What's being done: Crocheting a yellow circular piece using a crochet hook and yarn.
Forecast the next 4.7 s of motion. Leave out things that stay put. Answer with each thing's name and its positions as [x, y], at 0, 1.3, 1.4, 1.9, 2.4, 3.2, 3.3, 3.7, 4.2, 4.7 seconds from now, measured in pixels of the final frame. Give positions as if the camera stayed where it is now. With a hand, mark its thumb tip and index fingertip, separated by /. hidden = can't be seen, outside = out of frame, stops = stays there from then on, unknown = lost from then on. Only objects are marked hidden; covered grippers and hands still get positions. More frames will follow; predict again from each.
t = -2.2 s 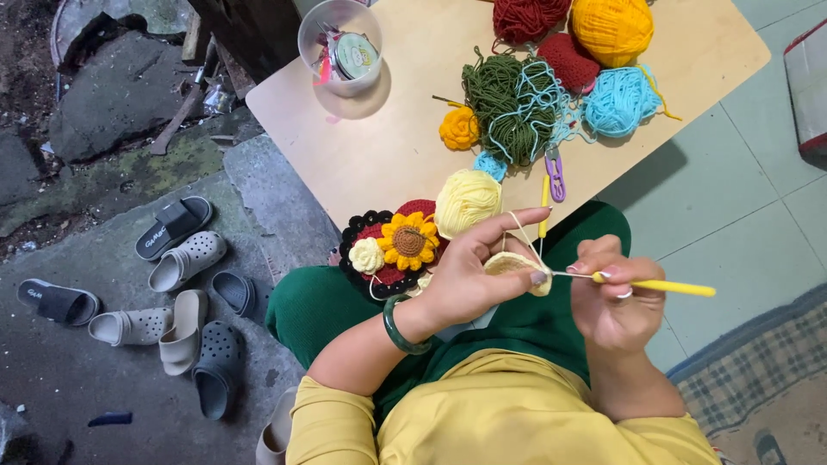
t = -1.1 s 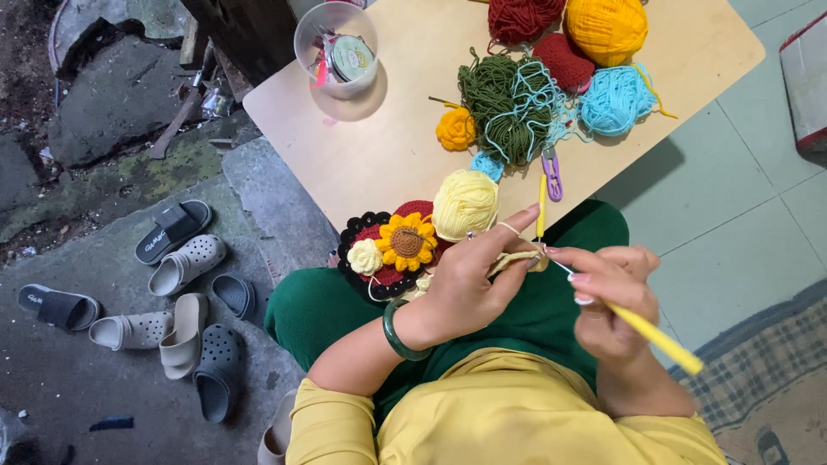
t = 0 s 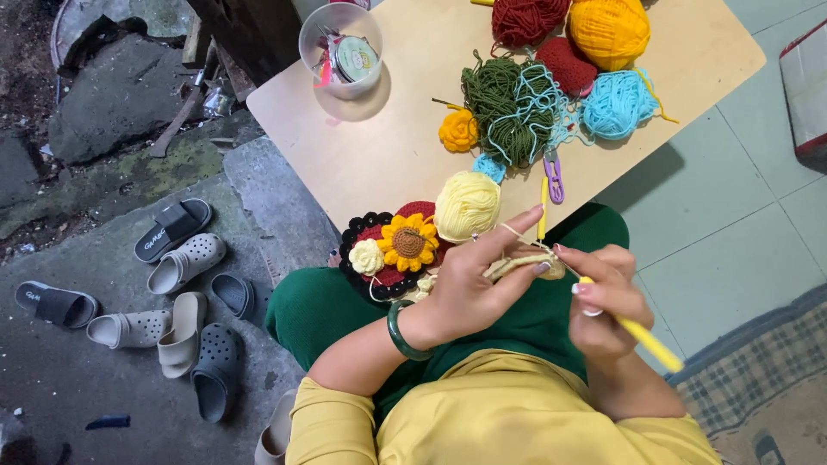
yellow-handled crochet hook: [618, 314] [631, 279] [623, 289] [636, 271] [623, 313] [645, 275] [631, 284] [586, 327] [628, 301] [618, 269]
pale yellow crocheted circle: [527, 265] [518, 277] [520, 276] [521, 284] [520, 263] [530, 273] [530, 274] [526, 275] [518, 278] [517, 276]
left hand: [544, 267]/[542, 205] [540, 288]/[548, 222] [541, 285]/[546, 221] [534, 281]/[553, 225] [533, 261]/[536, 210] [541, 270]/[549, 210] [543, 269]/[546, 207] [552, 287]/[550, 224] [540, 286]/[543, 220] [541, 288]/[551, 230]
right hand: [591, 315]/[576, 297] [627, 284]/[608, 282] [611, 294]/[593, 289] [628, 276]/[606, 280] [583, 301]/[575, 292] [642, 280]/[616, 278] [623, 288]/[600, 284] [553, 310]/[550, 314] [604, 304]/[594, 305] [615, 272]/[600, 272]

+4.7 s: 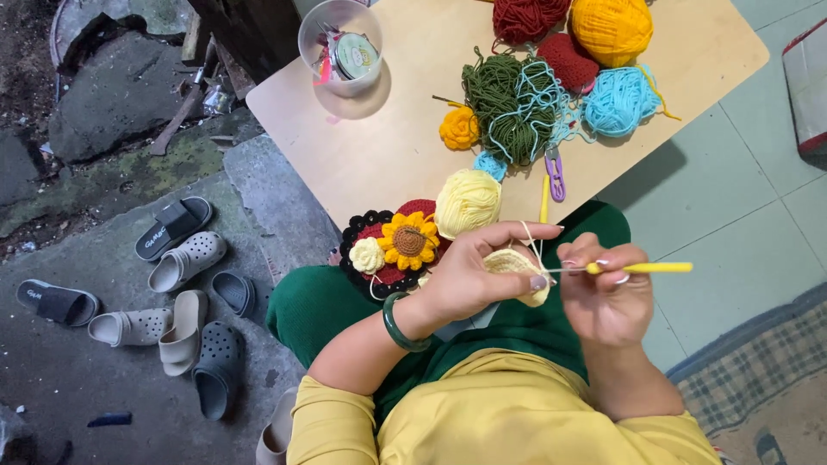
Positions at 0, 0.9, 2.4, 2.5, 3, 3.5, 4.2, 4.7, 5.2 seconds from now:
yellow-handled crochet hook: [620, 267] [645, 287] [583, 328] [610, 324] [605, 321] [620, 301] [634, 261] [608, 246] [609, 246]
left hand: [543, 286]/[553, 227] [530, 261]/[548, 230] [562, 294]/[564, 232] [554, 288]/[556, 225] [550, 294]/[558, 237] [546, 284]/[550, 226] [549, 273]/[559, 223] [547, 275]/[548, 188] [551, 267]/[554, 195]
right hand: [617, 270]/[602, 270] [608, 278]/[598, 281] [559, 315]/[548, 313] [583, 314]/[566, 313] [569, 300]/[563, 307] [590, 295]/[581, 297] [619, 263]/[607, 262] [588, 247]/[575, 237] [598, 243]/[580, 239]

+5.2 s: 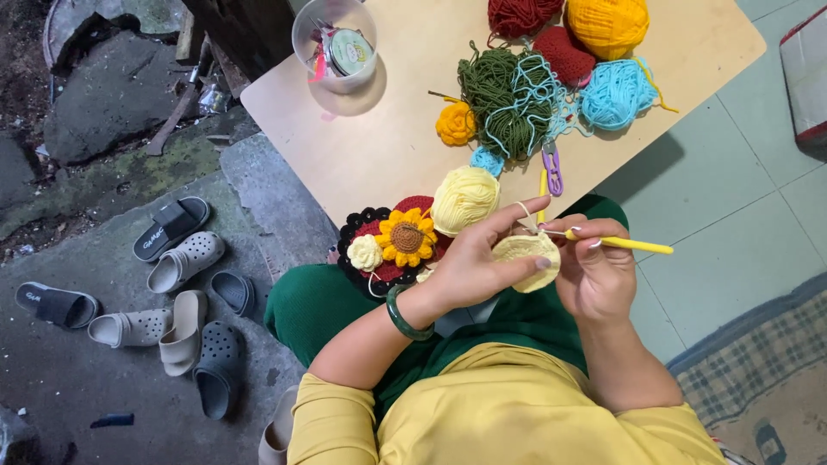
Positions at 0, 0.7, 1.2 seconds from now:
yellow-handled crochet hook: [605, 240] [636, 247] [640, 257]
pale yellow crocheted circle: [526, 261] [521, 276] [516, 279]
left hand: [546, 262]/[549, 190] [534, 262]/[554, 218] [528, 268]/[554, 232]
right hand: [593, 238]/[576, 234] [616, 250]/[596, 255] [611, 259]/[593, 260]

